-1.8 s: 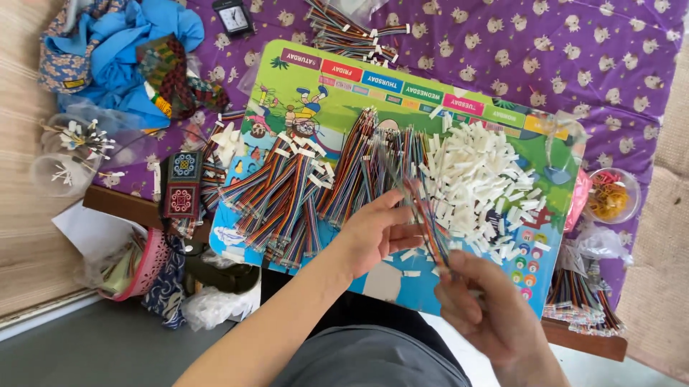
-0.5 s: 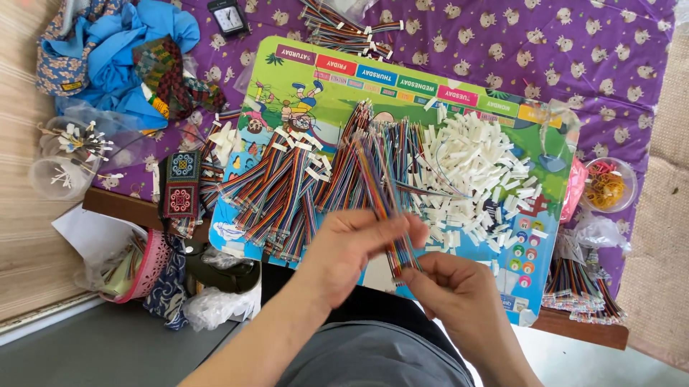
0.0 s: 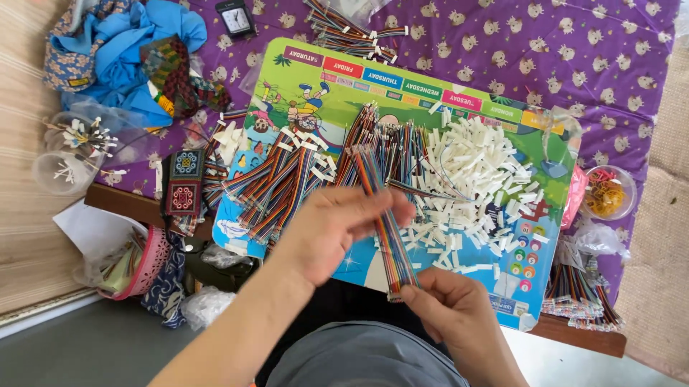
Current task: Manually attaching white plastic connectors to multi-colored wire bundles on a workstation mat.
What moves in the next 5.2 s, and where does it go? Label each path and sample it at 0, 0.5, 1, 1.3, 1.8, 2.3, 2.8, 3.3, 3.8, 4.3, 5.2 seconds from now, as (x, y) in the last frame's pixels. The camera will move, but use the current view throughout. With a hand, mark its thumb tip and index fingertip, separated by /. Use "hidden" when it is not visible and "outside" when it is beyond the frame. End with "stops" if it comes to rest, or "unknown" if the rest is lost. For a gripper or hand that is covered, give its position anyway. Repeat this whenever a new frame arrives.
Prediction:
rainbow ribbon wire bundle: (383, 223) (385, 296) (375, 303) (372, 305) (373, 304) (372, 299) (368, 294) (366, 295) (340, 274) (344, 281) (337, 279)
white plastic connector: hidden hidden hidden hidden hidden hidden hidden hidden (416, 240) (407, 253) (400, 265)
left hand: (388, 200)/(404, 207) (428, 269)/(411, 293) (416, 277)/(396, 302) (412, 280)/(399, 305) (413, 283)/(368, 295) (411, 273)/(382, 293) (412, 268)/(391, 289) (409, 264)/(402, 278) (377, 251)/(384, 256) (381, 264)/(386, 273) (390, 274)/(389, 284)
right hand: (403, 288)/(394, 299) (426, 234)/(410, 245) (429, 245)/(439, 287) (429, 249)/(417, 258) (421, 253)/(415, 260) (418, 240)/(437, 283) (415, 238)/(408, 274) (406, 230)/(402, 244) (405, 248)/(397, 225) (402, 258)/(398, 252) (404, 277)/(397, 266)

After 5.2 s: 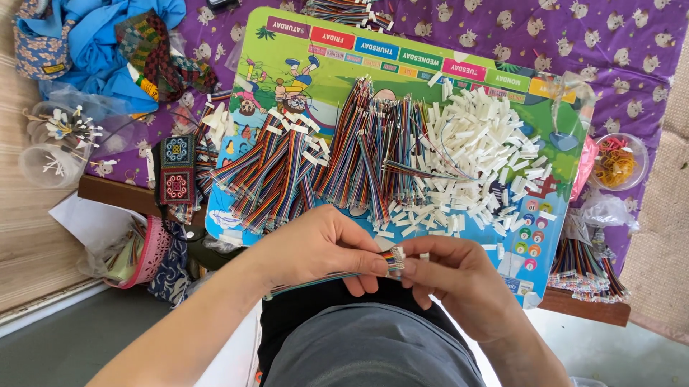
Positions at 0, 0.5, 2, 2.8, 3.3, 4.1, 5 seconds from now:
rainbow ribbon wire bundle: (332, 274) (327, 279) (322, 271) (318, 252) (247, 164) (230, 165) (230, 165)
rainbow ribbon wire bundle: (371, 177) (371, 177) (371, 177) (371, 177) (371, 177) (384, 176) (358, 276)
white plastic connector: (399, 255) (399, 260) (383, 263) (385, 247) (329, 197) (243, 120) (243, 120)
left hand: (387, 268)/(387, 277) (384, 278)/(375, 290) (368, 274)/(354, 292) (372, 248)/(352, 273) (292, 155)/(284, 137) (385, 209)/(379, 212) (402, 245)/(392, 267)
right hand: (404, 267)/(396, 255) (408, 268)/(401, 257) (383, 270)/(382, 266) (387, 254)/(384, 245) (377, 224)/(392, 223) (386, 240)/(403, 264) (408, 216)/(393, 216)

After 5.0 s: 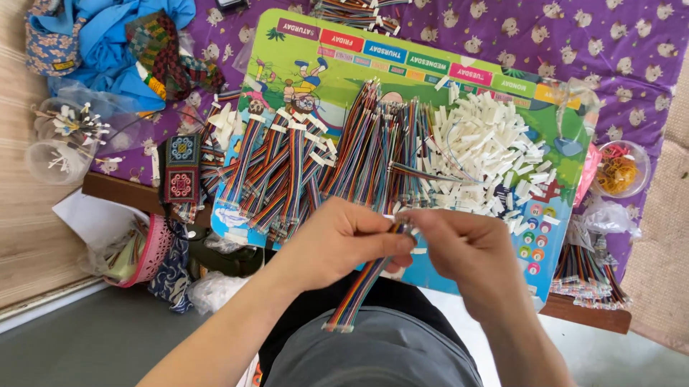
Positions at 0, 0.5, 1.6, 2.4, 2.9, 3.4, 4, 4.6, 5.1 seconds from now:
rainbow ribbon wire bundle: (368, 274) (361, 287) (356, 287) (359, 284) (359, 282) (358, 291) (355, 290) (343, 257) (336, 277)
white plastic connector: hidden hidden hidden hidden hidden hidden hidden (416, 234) (390, 251)
left hand: (412, 245)/(401, 267) (402, 255)/(395, 270) (401, 257)/(394, 278) (398, 251)/(398, 267) (397, 249)/(393, 264) (403, 253)/(378, 279) (395, 254)/(401, 275) (383, 231)/(390, 232) (383, 271)/(385, 284)
right hand: (418, 217)/(402, 217) (412, 223)/(433, 259) (407, 229)/(399, 244) (412, 226)/(390, 236) (411, 221)/(435, 274) (393, 225)/(385, 229) (402, 225)/(398, 259) (423, 208)/(401, 199) (398, 253)/(398, 245)

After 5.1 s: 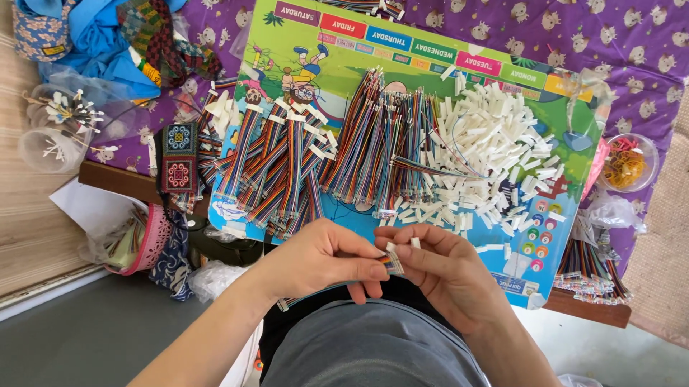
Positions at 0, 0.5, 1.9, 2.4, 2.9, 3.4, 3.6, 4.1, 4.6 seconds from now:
rainbow ribbon wire bundle: (336, 279) (339, 291) (326, 277) (321, 278) (321, 274) (321, 273) (322, 274) (320, 267) (322, 268)
white plastic connector: (392, 249) (386, 266) (399, 266) (393, 267) (393, 258) (394, 258) (395, 261) (392, 255) (396, 251)
left hand: (385, 272)/(386, 284) (384, 285)/(385, 298) (383, 280)/(371, 292) (378, 280)/(367, 290) (379, 275)/(364, 287) (380, 276)/(367, 285) stops
right hand: (401, 252)/(401, 244) (390, 259)/(382, 267) (407, 277)/(395, 264) (398, 276)/(392, 266) (399, 269)/(392, 257) (402, 268)/(392, 255) (403, 269)/(395, 257) (402, 264)/(394, 252) (402, 259)/(391, 229)

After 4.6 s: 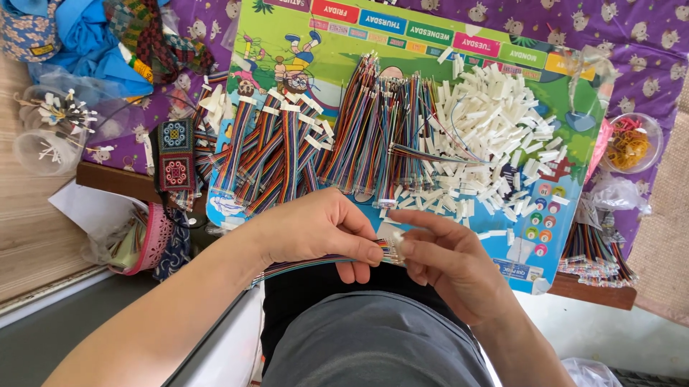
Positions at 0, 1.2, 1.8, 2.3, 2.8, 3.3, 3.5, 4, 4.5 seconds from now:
rainbow ribbon wire bundle: (322, 259) (325, 271) (323, 272) (316, 268) (314, 269) (324, 265) (320, 268) (323, 262) (325, 232)
white plastic connector: (397, 240) (406, 245) (406, 259) (403, 259) (399, 259) (392, 247) (384, 257) (387, 254) (396, 235)
left hand: (383, 258)/(371, 272) (387, 253)/(384, 267) (386, 272)/(375, 286) (385, 272)/(372, 284) (383, 271)/(370, 283) (382, 262)/(367, 280) (374, 271)/(363, 283) (373, 265)/(358, 281) (374, 254)/(383, 226)
right hand: (404, 248)/(391, 218) (415, 247)/(399, 229) (415, 265)/(402, 247) (413, 263)/(398, 245) (408, 264)/(397, 248) (393, 252)/(388, 242) (383, 263)/(378, 254) (387, 259)/(383, 251) (400, 239)/(396, 232)

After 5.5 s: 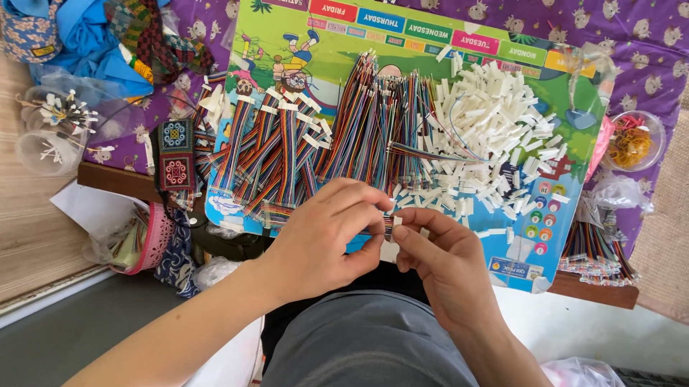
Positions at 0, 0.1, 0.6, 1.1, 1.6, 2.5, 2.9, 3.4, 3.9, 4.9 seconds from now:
rainbow ribbon wire bundle: (325, 218) (325, 217) (325, 203) (325, 206) (323, 218) (331, 202) (322, 215) (281, 142) stops
rainbow ribbon wire bundle: (430, 156) (430, 156) (430, 156) (430, 156) (430, 156) (430, 156) (430, 156) (434, 155) (417, 155) (387, 159)
white plastic connector: (396, 225) (397, 222) (396, 216) (396, 213) (388, 217) (401, 210) (392, 213) (293, 83) stops
left hand: (383, 231)/(376, 232) (383, 227)/(377, 228) (379, 221)/(376, 216) (384, 227)/(382, 208) (374, 230)/(364, 233) (382, 216)/(380, 211) (374, 226)/(371, 221) (316, 142)/(316, 125) (447, 223)/(431, 250) (424, 225)/(427, 228)
right hand: (398, 230)/(398, 220) (399, 228)/(399, 217) (398, 224)/(398, 217) (399, 223)/(397, 214) (391, 227)/(389, 217) (402, 219)/(398, 211) (394, 223)/(392, 216) (480, 170)/(483, 164) (435, 223)/(423, 236) (414, 231)/(423, 257)

